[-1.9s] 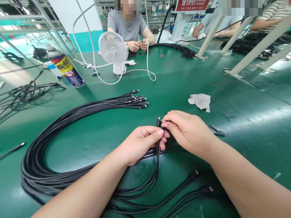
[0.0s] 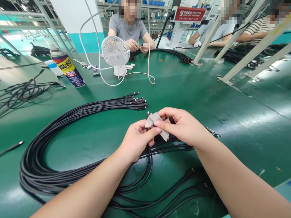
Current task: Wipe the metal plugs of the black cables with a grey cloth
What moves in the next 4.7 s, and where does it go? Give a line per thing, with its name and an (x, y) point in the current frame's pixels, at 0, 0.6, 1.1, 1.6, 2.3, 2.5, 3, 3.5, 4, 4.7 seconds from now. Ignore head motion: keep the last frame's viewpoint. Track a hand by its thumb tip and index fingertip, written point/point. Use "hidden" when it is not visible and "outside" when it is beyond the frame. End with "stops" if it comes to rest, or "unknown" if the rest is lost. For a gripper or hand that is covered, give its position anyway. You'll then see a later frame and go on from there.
grey cloth: (155, 120) (155, 124) (159, 119) (159, 122) (156, 119) (156, 119) (157, 120) (166, 113) (160, 122) (155, 122)
small black hand tool: hidden (168, 123) (178, 116) (173, 120) (169, 124) (171, 123) (166, 122) (180, 114) (173, 122) (174, 121)
left hand: (167, 129)/(159, 130) (169, 133)/(160, 134) (167, 131)/(157, 134) (167, 131)/(157, 133) (170, 134)/(157, 134) (171, 135)/(158, 134) (169, 131)/(158, 134) (170, 132)/(157, 134) (170, 132)/(158, 134) (172, 137)/(163, 134)
right hand: (153, 122)/(153, 123) (160, 120)/(162, 128) (160, 116)/(165, 122) (159, 120)/(164, 127) (157, 124)/(163, 129) (156, 124)/(166, 131) (159, 121)/(163, 128) (167, 110)/(174, 120) (159, 120)/(170, 127) (158, 128)/(166, 130)

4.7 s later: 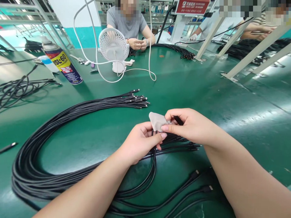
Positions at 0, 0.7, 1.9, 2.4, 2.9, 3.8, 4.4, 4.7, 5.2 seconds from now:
grey cloth: (157, 121) (159, 121) (161, 120) (171, 114) (161, 116) (168, 109) (166, 112) (161, 113) (161, 118)
small black hand tool: (178, 120) (177, 121) (173, 123) (186, 113) (178, 122) (189, 114) (189, 110) (183, 118) (178, 120)
left hand: (177, 138)/(166, 134) (174, 135)/(165, 131) (165, 121)/(161, 130) (163, 120)/(159, 130) (167, 123)/(161, 133) (166, 122)/(162, 132) (163, 122)/(161, 130) (164, 122)/(160, 131) (169, 126)/(164, 138)
right hand: (160, 127)/(169, 130) (161, 125)/(167, 130) (161, 117)/(172, 127) (171, 107)/(180, 119) (161, 124)/(165, 130) (172, 110)/(171, 118) (171, 107)/(174, 117) (165, 116)/(162, 122) (165, 115)/(168, 126)

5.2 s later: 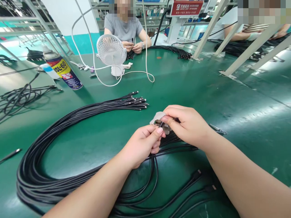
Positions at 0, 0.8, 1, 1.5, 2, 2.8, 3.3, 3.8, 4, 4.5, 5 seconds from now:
grey cloth: (160, 119) (164, 115) (158, 116) (157, 119) (157, 118) (184, 110) (163, 125) (166, 124) (166, 124) (165, 125) (163, 125)
small black hand tool: (176, 120) (186, 113) (177, 120) (175, 122) (176, 119) (176, 119) (177, 119) (178, 119) (179, 118) (175, 120) (175, 121)
left hand: (168, 127)/(164, 138) (163, 124)/(164, 138) (164, 125)/(164, 138) (165, 125)/(163, 138) (166, 126)/(164, 138) (165, 126)/(165, 138) (163, 124)/(161, 137) (161, 125)/(161, 138) (160, 125)/(161, 138) (164, 126)/(161, 139) (167, 127)/(163, 140)
right hand: (164, 116)/(167, 127) (168, 109)/(169, 117) (161, 118)/(160, 124) (161, 119)/(158, 123) (163, 117)/(159, 123) (179, 99)/(179, 105) (161, 118)/(157, 122) (161, 119)/(157, 123) (163, 117)/(160, 121) (162, 119)/(158, 124) (161, 121)/(156, 124)

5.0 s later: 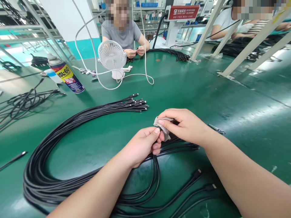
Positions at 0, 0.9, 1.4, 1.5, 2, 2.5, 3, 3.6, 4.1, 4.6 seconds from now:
grey cloth: (162, 126) (161, 123) (163, 124) (164, 125) (161, 124) (165, 124) (168, 129) (169, 131) (171, 124) (171, 124)
small black hand tool: (174, 122) (173, 123) (174, 123) (175, 123) (172, 122) (175, 124) (176, 124) (178, 124) (181, 116) (181, 117)
right hand: (160, 122)/(156, 125) (161, 121)/(157, 125) (161, 122)/(158, 127) (162, 123)/(159, 127) (162, 121)/(159, 125) (162, 123)/(160, 127) (162, 123)/(163, 131) (165, 124)/(164, 131) (167, 114)/(166, 119) (167, 114)/(165, 120)

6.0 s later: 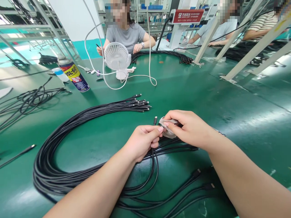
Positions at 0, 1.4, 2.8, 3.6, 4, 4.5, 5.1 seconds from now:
grey cloth: (167, 128) (168, 129) (170, 112) (170, 111) stops
small bunch of black cables: (155, 165) (156, 168) (158, 165) (226, 198) (188, 202) stops
small black hand tool: (178, 124) (176, 125) (180, 109) hidden hidden hidden hidden
left hand: (169, 128)/(164, 135) (171, 129)/(167, 135) (171, 129)/(171, 130) outside/(212, 179) (161, 150)/(156, 147) (160, 151)/(160, 155) (156, 159)/(165, 151)
right hand: (164, 124)/(163, 128) (166, 125)/(165, 129) (174, 111)/(173, 109) (176, 107)/(173, 107) (176, 107)/(173, 107) (176, 106)/(173, 106) (178, 106)/(174, 106)

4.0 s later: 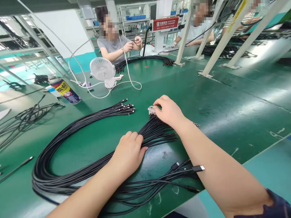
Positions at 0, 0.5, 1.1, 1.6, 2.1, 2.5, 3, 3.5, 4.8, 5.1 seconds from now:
few black cables with metal plugs: hidden (155, 144) (155, 145) (127, 164) (128, 164) (125, 166) (125, 165) (127, 166) (116, 168) (115, 167)
left hand: (144, 147)/(141, 145) (143, 147)/(145, 151) (139, 155)/(149, 147) (150, 163)/(151, 165) (153, 166)/(154, 164) (150, 170)/(147, 164) (154, 176)/(146, 162) (152, 169)/(146, 152) (106, 173)/(111, 169) (106, 173)/(110, 167)

